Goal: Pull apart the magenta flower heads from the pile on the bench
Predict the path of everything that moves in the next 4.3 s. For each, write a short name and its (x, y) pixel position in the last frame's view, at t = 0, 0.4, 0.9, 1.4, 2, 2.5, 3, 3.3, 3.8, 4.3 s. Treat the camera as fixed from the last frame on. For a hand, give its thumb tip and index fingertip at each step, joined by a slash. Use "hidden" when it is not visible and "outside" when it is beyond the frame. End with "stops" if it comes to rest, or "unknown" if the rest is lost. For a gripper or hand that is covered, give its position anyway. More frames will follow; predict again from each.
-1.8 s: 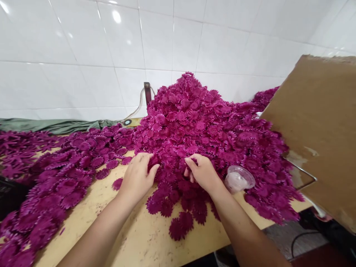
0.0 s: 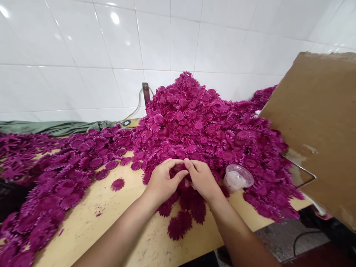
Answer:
magenta flower head stack: (181, 168) (186, 175) (186, 177) (191, 172) (182, 172) (190, 173) (185, 179) (192, 176) (184, 175) (181, 176)
left hand: (184, 171)/(187, 165) (158, 149)/(157, 152) (183, 172)/(188, 172) (161, 162)/(164, 152) (181, 166)/(179, 167) (166, 162)/(164, 153) (173, 155)/(171, 159) (159, 158)/(158, 147) (191, 178)/(189, 169) (183, 170)/(177, 181)
right hand: (183, 161)/(186, 174) (180, 173)/(181, 177) (185, 164)/(183, 180) (188, 171)/(183, 174) (179, 170)/(181, 178) (186, 164)/(192, 180) (179, 179)/(181, 187) (186, 177)/(182, 177) (186, 163)/(188, 178) (179, 179)/(179, 173)

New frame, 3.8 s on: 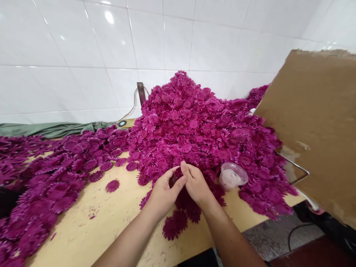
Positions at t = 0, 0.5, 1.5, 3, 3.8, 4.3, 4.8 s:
magenta flower head stack: (179, 174) (175, 176) (169, 172) (167, 175) (171, 172) (174, 172) (179, 166)
left hand: (185, 177)/(184, 168) (177, 170)/(172, 181) (170, 168)/(165, 181) (176, 174)/(168, 183) (176, 173)/(167, 185) (176, 176)/(175, 180) (169, 172)/(173, 174)
right hand: (180, 163)/(182, 177) (174, 179)/(173, 173) (170, 171)/(168, 169) (197, 144)/(200, 138) (183, 162)/(180, 166) (173, 175)/(169, 171) (179, 163)/(181, 173)

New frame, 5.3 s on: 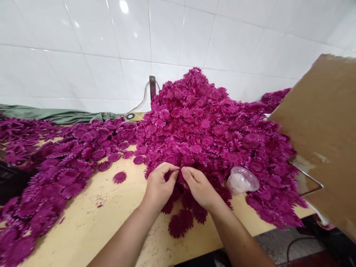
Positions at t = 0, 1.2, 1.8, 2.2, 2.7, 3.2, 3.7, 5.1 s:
magenta flower head stack: (180, 174) (182, 176) (194, 177) (190, 181) (190, 182) (191, 202) (199, 190) (207, 190)
left hand: (177, 171)/(181, 172) (185, 175)/(186, 173) (170, 168)/(172, 158) (191, 182)/(195, 181) (183, 175)/(183, 175) (165, 160)/(165, 164) (191, 191)/(194, 182) (178, 173)/(182, 170)
right hand: (181, 168)/(186, 181) (185, 168)/(187, 180) (191, 178)/(189, 179) (188, 176)/(194, 188) (189, 182)/(192, 196) (184, 197)/(189, 209) (197, 187)/(197, 194) (202, 185)/(201, 184)

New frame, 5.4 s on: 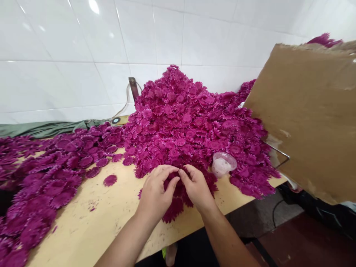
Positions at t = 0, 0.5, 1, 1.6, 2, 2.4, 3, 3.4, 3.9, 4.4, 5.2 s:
magenta flower head stack: (178, 175) (178, 175) (182, 176) (182, 170) (177, 172) (179, 173) (184, 171) (181, 174) (189, 175) (182, 174) (193, 172)
left hand: (176, 178)/(180, 172) (177, 174)/(179, 173) (155, 165)/(158, 155) (188, 175)/(184, 163) (176, 171)/(181, 169) (165, 159)/(166, 160) (168, 168)/(173, 166) (176, 172)/(179, 174) (146, 151)/(149, 150) (183, 174)/(185, 169) (155, 158)/(159, 149)
right hand: (179, 170)/(180, 176) (177, 167)/(180, 180) (176, 176)/(178, 175) (182, 164)/(183, 174) (178, 168)/(179, 176) (174, 173)/(175, 177) (180, 170)/(186, 179) (181, 168)/(184, 180) (183, 174)/(186, 178) (185, 166)/(189, 178) (187, 170)/(192, 170)

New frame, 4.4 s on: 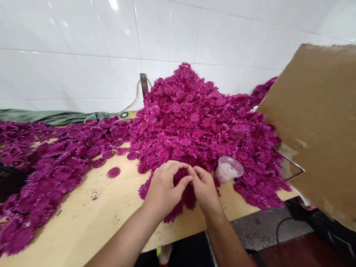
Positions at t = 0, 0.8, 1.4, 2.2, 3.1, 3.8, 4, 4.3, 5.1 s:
magenta flower head stack: (185, 175) (196, 174) (188, 172) (182, 171) (175, 172) (169, 171) (170, 170) (155, 175) (158, 170)
left hand: (186, 175)/(189, 170) (159, 155)/(164, 147) (184, 174)/(188, 173) (179, 169)/(182, 172) (175, 171)/(174, 173) (172, 167)/(165, 180) (173, 169)/(165, 179) (163, 166)/(154, 181) (160, 164)/(157, 177)
right hand: (188, 167)/(192, 180) (190, 171)/(196, 172) (187, 171)/(193, 174) (180, 171)/(183, 175) (178, 170)/(176, 173) (169, 171)/(171, 174) (171, 167)/(173, 172) (194, 142)/(191, 146) (162, 168)/(162, 171)

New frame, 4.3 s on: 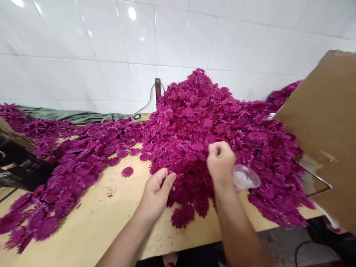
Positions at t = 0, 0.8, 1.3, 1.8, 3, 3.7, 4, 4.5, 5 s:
magenta flower head stack: (171, 178) (173, 173) (176, 171) (174, 171) (192, 157) (181, 166) (178, 164) (175, 166) (175, 170)
left hand: (179, 170)/(169, 184) (176, 168)/(171, 180) (178, 171)/(172, 179) (176, 171)/(174, 173) (167, 171)/(170, 162) (180, 165)/(177, 170) (184, 166)/(180, 161) (177, 162)/(170, 173) (173, 163)/(170, 180)
right hand: (209, 148)/(206, 151) (177, 172)/(177, 175) (178, 168)/(179, 170) (176, 169)/(179, 171) (189, 159)/(194, 152) (180, 170)/(182, 166) (180, 167)/(181, 164) (174, 167)/(177, 163) (176, 169)/(180, 171)

